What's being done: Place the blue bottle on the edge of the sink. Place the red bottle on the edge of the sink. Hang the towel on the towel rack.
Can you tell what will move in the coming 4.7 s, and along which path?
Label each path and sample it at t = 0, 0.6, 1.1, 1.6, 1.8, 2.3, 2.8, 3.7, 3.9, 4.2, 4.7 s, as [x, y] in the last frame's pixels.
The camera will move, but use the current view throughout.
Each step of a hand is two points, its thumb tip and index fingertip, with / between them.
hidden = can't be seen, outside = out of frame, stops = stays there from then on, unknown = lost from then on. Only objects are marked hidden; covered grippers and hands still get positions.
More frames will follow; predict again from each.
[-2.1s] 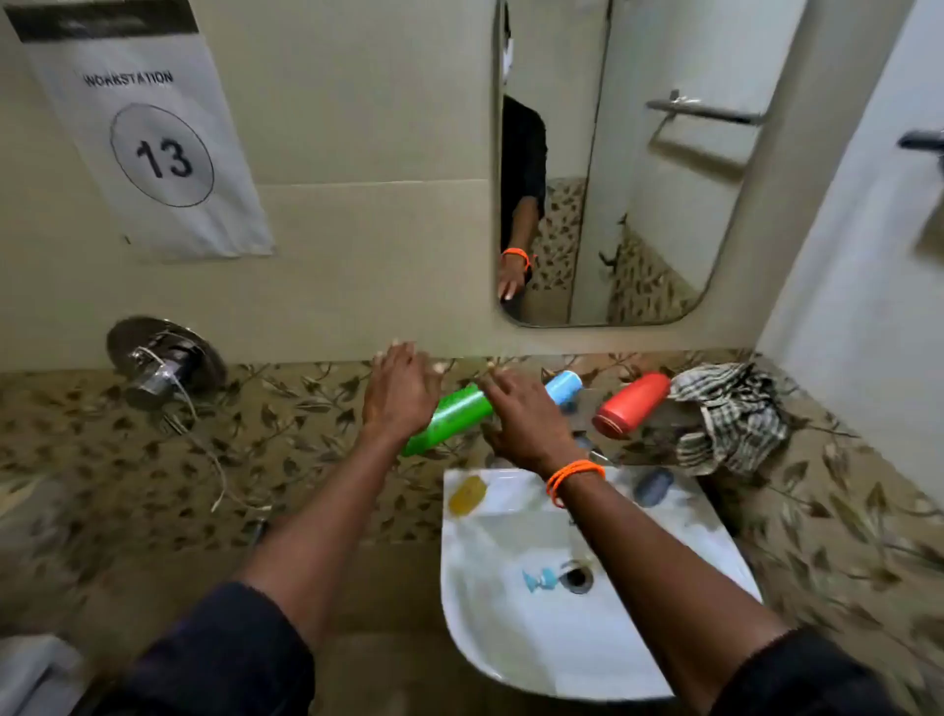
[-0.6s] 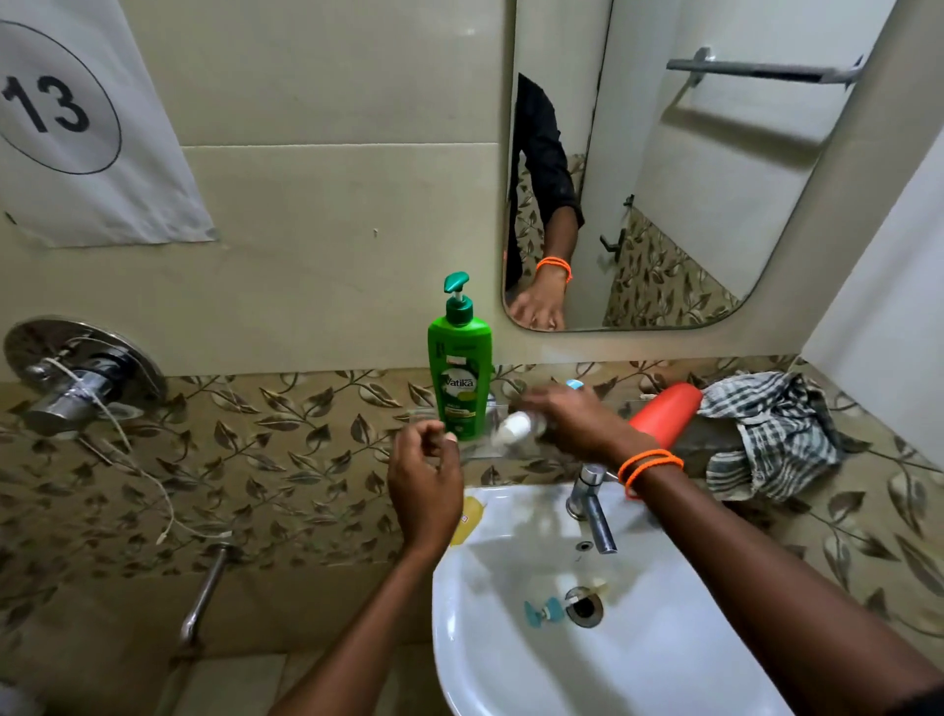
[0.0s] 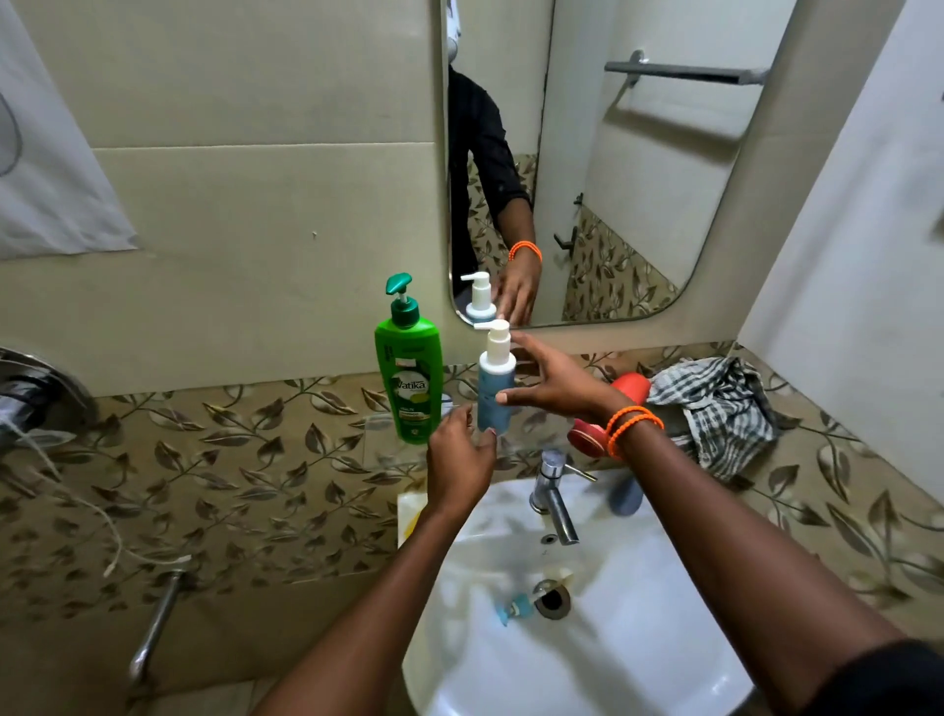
red bottle: [615, 406] [601, 395] [589, 369] [614, 357] stops
checked towel: [715, 410] [715, 410] [715, 410] [696, 421] [693, 426] [744, 433] [819, 482] outside outside outside outside
left hand: [488, 427]/[474, 406] [548, 438]/[546, 414] [559, 408]/[560, 393] [608, 444]/[603, 419] [628, 448]/[635, 434] [763, 351]/[786, 347] [773, 330]/[837, 332] unknown
right hand: [503, 401]/[502, 342] [598, 417]/[583, 381] [571, 374]/[567, 345] [681, 394]/[665, 382] [672, 381]/[658, 376] [826, 340]/[811, 337] outside unknown

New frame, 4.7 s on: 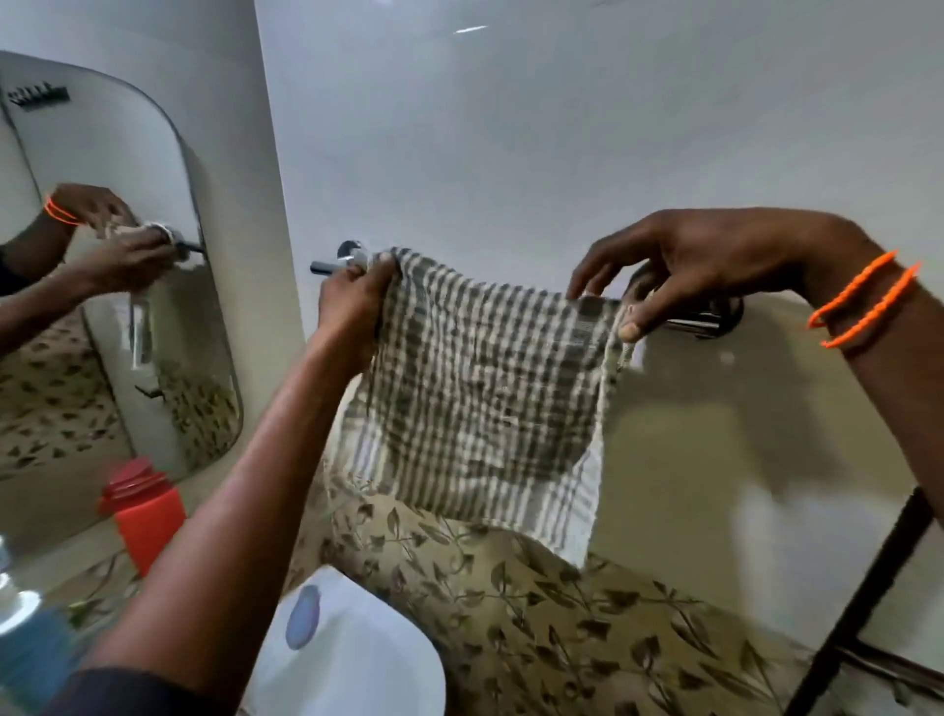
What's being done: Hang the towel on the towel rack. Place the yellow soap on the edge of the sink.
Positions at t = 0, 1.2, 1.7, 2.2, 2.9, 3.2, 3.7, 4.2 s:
red bottle: [147, 517] [147, 517] [147, 517] [155, 532] [170, 536] stops
checked towel: [479, 399] [480, 381] [442, 372] [442, 372] hidden hidden hidden hidden
left hand: [395, 260]/[404, 272] [357, 306]/[345, 280] [267, 488]/[266, 487] [159, 590]/[140, 567] outside outside outside [287, 704]/[286, 705]
right hand: [628, 340]/[578, 299] [580, 353]/[572, 306] [259, 489]/[258, 470] [173, 576]/[157, 551] outside outside outside [330, 625]/[303, 607]

